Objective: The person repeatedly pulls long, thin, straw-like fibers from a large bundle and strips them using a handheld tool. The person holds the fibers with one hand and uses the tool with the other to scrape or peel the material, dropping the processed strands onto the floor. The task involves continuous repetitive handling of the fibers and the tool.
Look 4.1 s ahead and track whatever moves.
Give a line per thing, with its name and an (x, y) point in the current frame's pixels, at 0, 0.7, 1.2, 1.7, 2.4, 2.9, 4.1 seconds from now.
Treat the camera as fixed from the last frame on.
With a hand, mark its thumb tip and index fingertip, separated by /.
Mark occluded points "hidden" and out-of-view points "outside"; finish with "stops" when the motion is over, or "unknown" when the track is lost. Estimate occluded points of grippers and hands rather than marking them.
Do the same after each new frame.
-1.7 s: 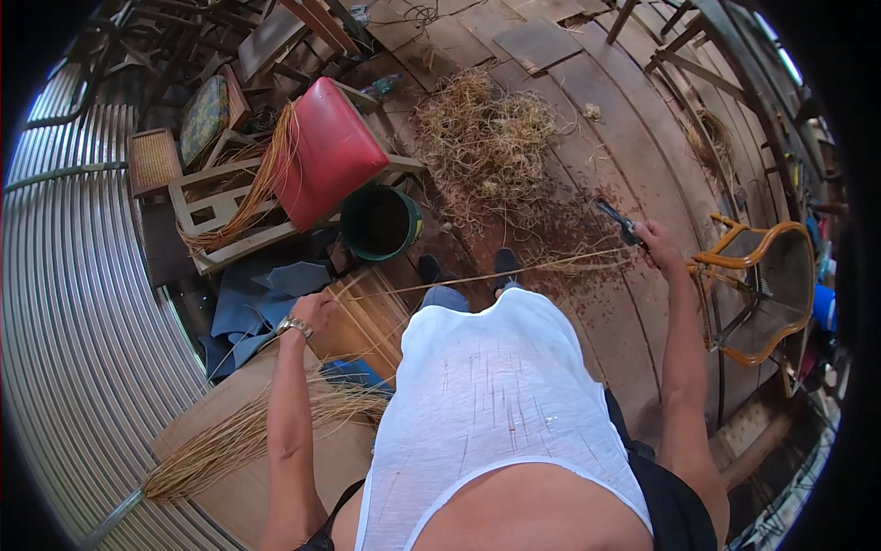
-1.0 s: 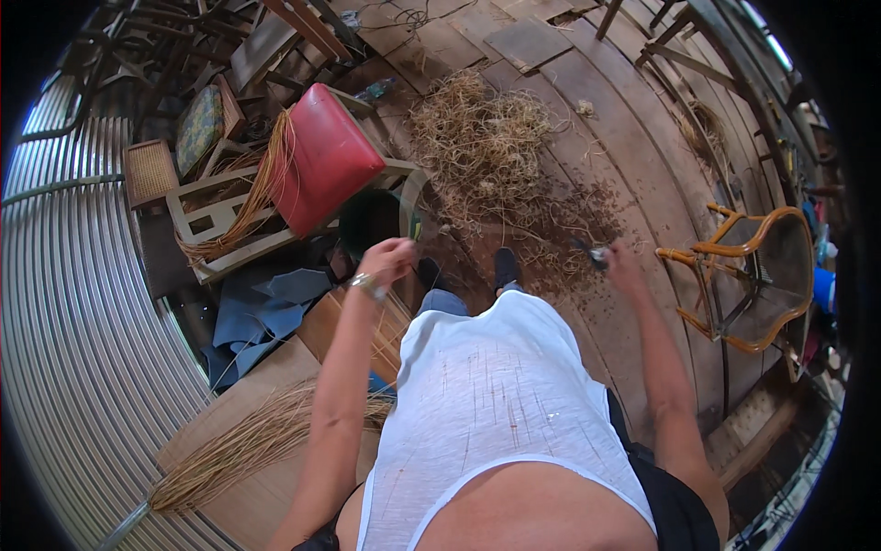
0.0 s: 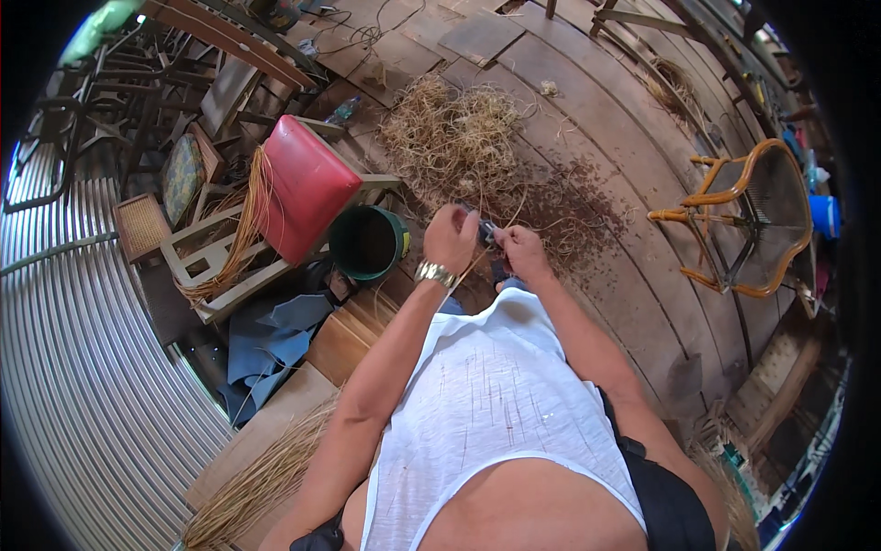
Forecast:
black metal spokeshave tool: (486, 229) (603, 189) (485, 240) (646, 203) (483, 225) (486, 238) (622, 156)
single thin rattan strand: (485, 253) (467, 281) (482, 280) (476, 286) (429, 266) (422, 317) (468, 253)
left hand: (476, 215)/(465, 220) (347, 356)/(345, 359) (490, 248)/(489, 266) (331, 343)/(330, 361) (450, 296)/(447, 297) (357, 364)/(346, 373) (366, 322)/(365, 334)
right hand: (496, 234)/(500, 240) (602, 187)/(601, 200) (495, 235)/(502, 247) (653, 202)/(650, 213) (497, 224)/(504, 231) (499, 246)/(505, 228) (623, 161)/(619, 175)

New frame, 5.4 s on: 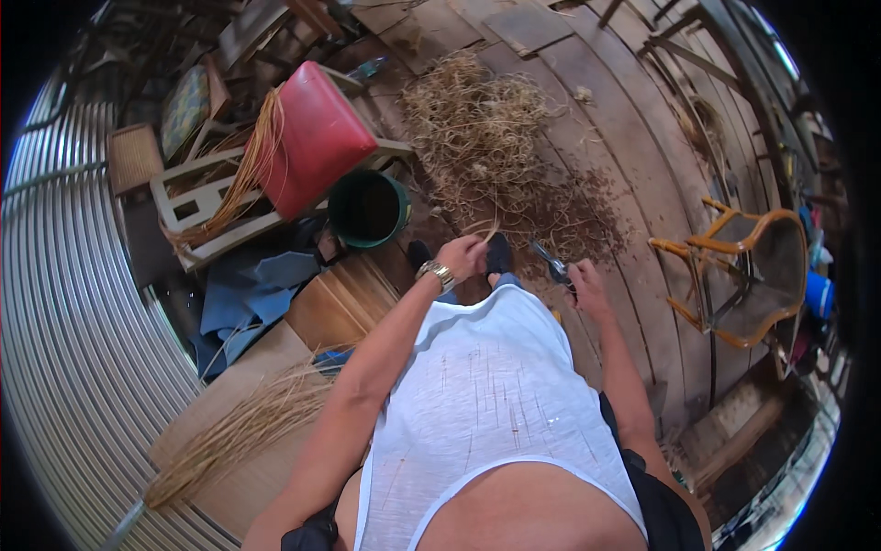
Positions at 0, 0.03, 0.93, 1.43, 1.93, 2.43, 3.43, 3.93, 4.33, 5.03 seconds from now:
black metal spokeshave tool: (557, 267) (557, 266) (546, 240) (550, 233) (523, 219) (549, 206) (736, 180) (479, 246) (560, 181) hidden
single thin rattan strand: (489, 236) (501, 233) (510, 270) (470, 301) (486, 266) (460, 284) (479, 273) (491, 267) (402, 311) (204, 503)
left hand: (474, 255)/(473, 261) (496, 241)/(498, 252) (495, 283)/(483, 289) (361, 332)/(334, 309) (468, 290)/(461, 295) (367, 325)/(345, 316) (263, 459)/(257, 459) (480, 275)/(476, 277) (286, 386)/(286, 387) (176, 539)/(169, 537)
right hand: (573, 267)/(575, 273) (571, 267)/(572, 275) (555, 237)/(558, 251) (556, 231)/(560, 247) (528, 218)/(533, 234) (554, 206)/(559, 221) (746, 179)/(742, 193) (491, 239)/(500, 242) (573, 177)/(579, 185) (527, 241)/(531, 230)

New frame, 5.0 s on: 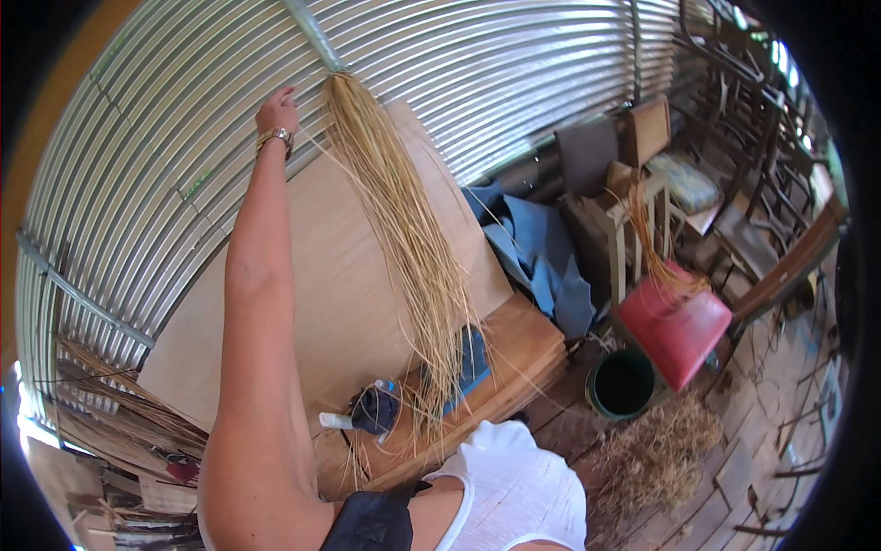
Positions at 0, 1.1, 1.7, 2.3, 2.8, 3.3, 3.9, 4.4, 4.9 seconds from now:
black metal spokeshave tool: hidden hidden outside (606, 524) (641, 545) outside (665, 516) (676, 504) (682, 478)
left hand: (287, 100)/(290, 89) (322, 87)/(323, 86) unknown
right hand: (622, 526)/(625, 526) (623, 481)/(619, 491) outside (609, 532)/(599, 536) outside/(652, 541) outside (661, 527)/(653, 525) (672, 514)/(665, 515) outside

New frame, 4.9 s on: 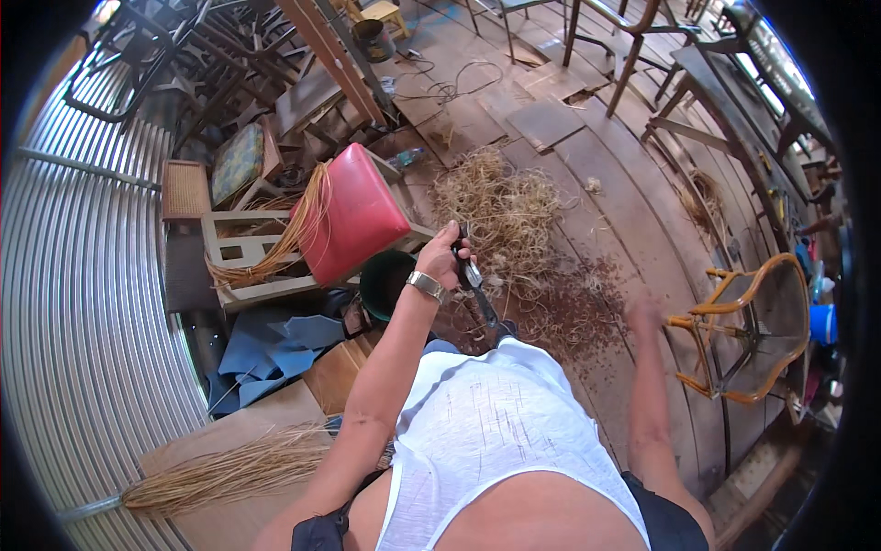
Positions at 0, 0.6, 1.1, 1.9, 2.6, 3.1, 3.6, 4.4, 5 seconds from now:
black metal spokeshave tool: (472, 275) (513, 272) (499, 270) (469, 315) (465, 339) (479, 290) (515, 301) (431, 282) (450, 323)
tied bundle of orange rattan strips: (282, 252) (282, 252) (282, 252) (282, 252) (172, 180) (292, 102) (450, 314) (437, 314) (452, 347)
left hand: (455, 220)/(460, 231) (490, 254)/(492, 258) (496, 271)/(492, 259) (356, 277)/(334, 273) (160, 165)/(169, 171) (255, 143)/(259, 131) (442, 319)/(439, 309) (421, 316)/(419, 306) (313, 251)/(353, 277)
right hand: (622, 302)/(632, 289) (520, 279)/(524, 282) (508, 270)/(512, 281) (476, 312)/(481, 323) (470, 333)/(475, 343) (490, 286)/(493, 299) (523, 300)/(522, 313) (440, 278)/(440, 289) (457, 313)/(454, 326)

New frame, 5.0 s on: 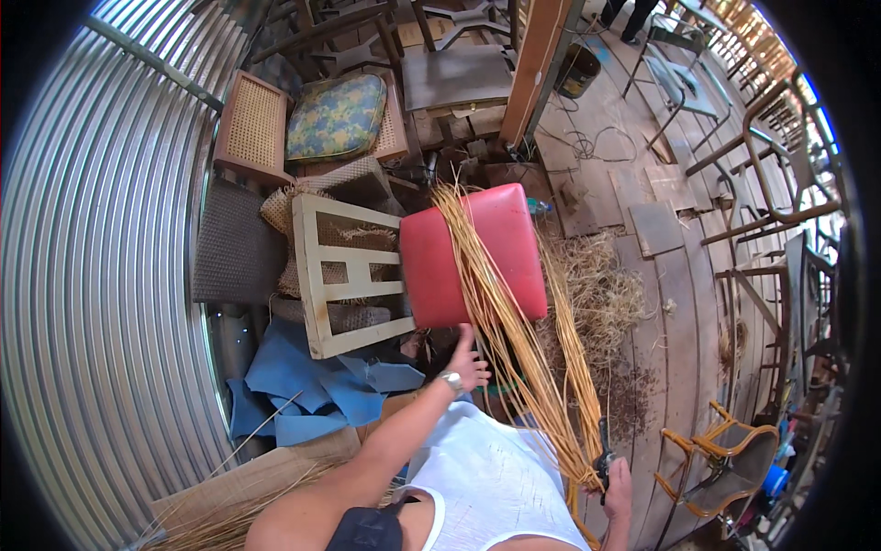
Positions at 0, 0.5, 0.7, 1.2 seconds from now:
black metal spokeshave tool: (604, 464) (520, 356) (461, 319) (443, 354)
tied bundle of orange rattan strips: (585, 472) (495, 384) (422, 341) (407, 381)
left hand: (467, 325)/(483, 354) (420, 117)/(419, 130) (278, 105)/(291, 109) (274, 261)/(277, 271)
right hand: (616, 461)/(606, 466) (531, 370)/(523, 377) (474, 325)/(470, 335) (453, 359)/(459, 365)

